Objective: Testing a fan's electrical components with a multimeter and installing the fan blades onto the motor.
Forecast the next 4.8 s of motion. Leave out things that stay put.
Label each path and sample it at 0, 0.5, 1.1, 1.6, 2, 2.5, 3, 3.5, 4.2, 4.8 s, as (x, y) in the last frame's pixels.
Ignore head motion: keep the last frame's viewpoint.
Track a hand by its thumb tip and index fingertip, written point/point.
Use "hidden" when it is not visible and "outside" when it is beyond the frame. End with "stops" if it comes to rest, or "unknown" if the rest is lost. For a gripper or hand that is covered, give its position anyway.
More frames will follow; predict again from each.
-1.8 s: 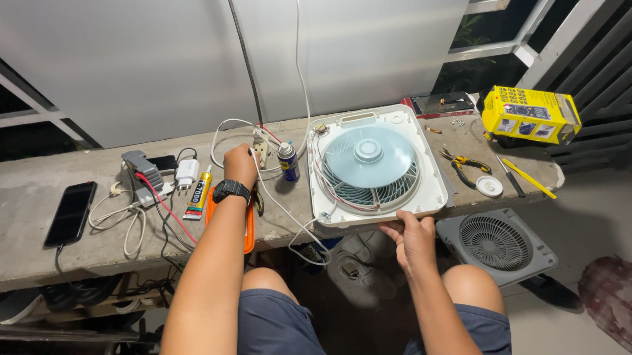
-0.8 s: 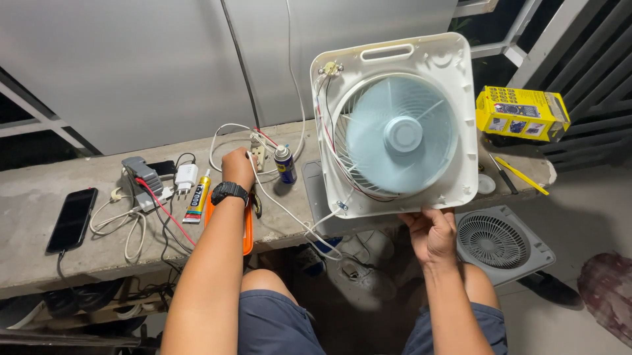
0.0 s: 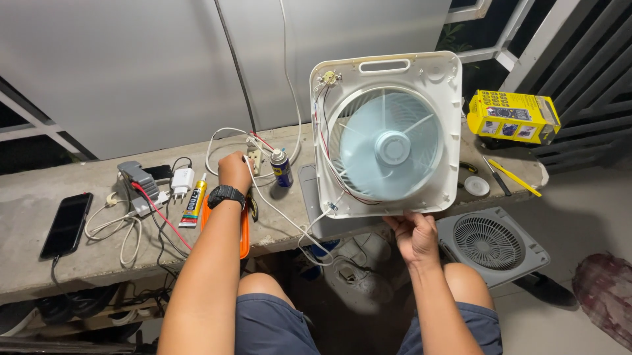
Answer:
right hand: (405, 211)/(410, 204) (403, 209)/(405, 201) (399, 210)/(401, 202) (398, 211)/(399, 201) (403, 211)/(408, 199) (406, 211)/(410, 200) (388, 200)/(393, 193) (394, 200)/(399, 191) (390, 201)/(395, 195) (391, 204)/(396, 199)

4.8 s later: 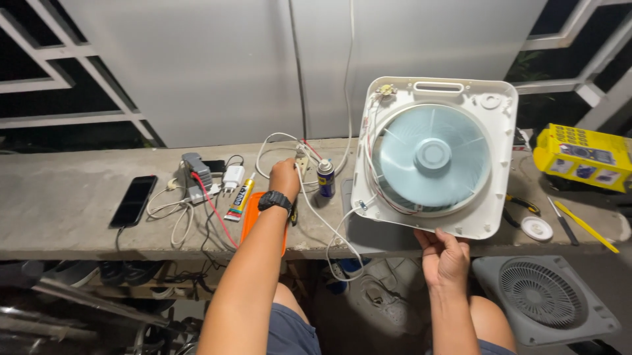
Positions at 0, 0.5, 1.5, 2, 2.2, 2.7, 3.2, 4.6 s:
white box fan with blue blades: (433, 157) (435, 156) (472, 159) (458, 160) (450, 160) (444, 158) (441, 158) (440, 162)
right hand: (436, 231)/(441, 226) (439, 233)/(445, 224) (469, 241)/(475, 236) (460, 240)/(466, 238) (455, 237)/(461, 236) (452, 236)/(460, 240) (449, 237)/(459, 241) (449, 236)/(457, 229)

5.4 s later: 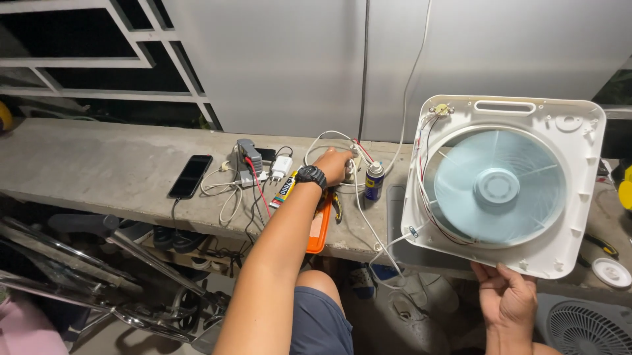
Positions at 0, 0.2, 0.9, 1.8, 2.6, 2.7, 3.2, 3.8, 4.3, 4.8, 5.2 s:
white box fan with blue blades: (498, 184) (500, 183) (502, 183) (496, 193) (492, 197) (493, 198) (491, 197) stops
white power plug with cord: (351, 163) (348, 163) (423, 312) (422, 339) stops
left hand: (345, 168)/(356, 157) (346, 168)/(352, 165) (441, 334)/(444, 325) (417, 200)/(412, 192) (418, 220)/(412, 199) stops
right hand: (498, 266)/(515, 244) (499, 266)/(516, 245) (503, 271)/(511, 273) (510, 282)/(523, 264) (511, 285)/(524, 267) (512, 285)/(525, 267) (510, 284)/(526, 266) stops

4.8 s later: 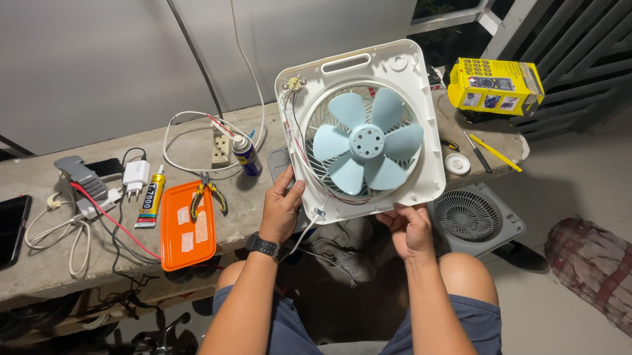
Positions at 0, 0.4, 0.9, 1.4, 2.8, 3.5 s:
white box fan with blue blades: (360, 134) (360, 136) (359, 141) (359, 149) (351, 155) (351, 156)
left hand: (305, 180)/(295, 160) (305, 180)/(295, 161) (302, 177)/(294, 160) (303, 178)/(295, 164) (299, 187)/(293, 182) (290, 182)/(286, 178)
right hand: (396, 206)/(406, 186) (397, 207)/(406, 187) (397, 204)/(407, 185) (398, 200)/(407, 185) (384, 221)/(385, 225) (437, 214)/(435, 206)

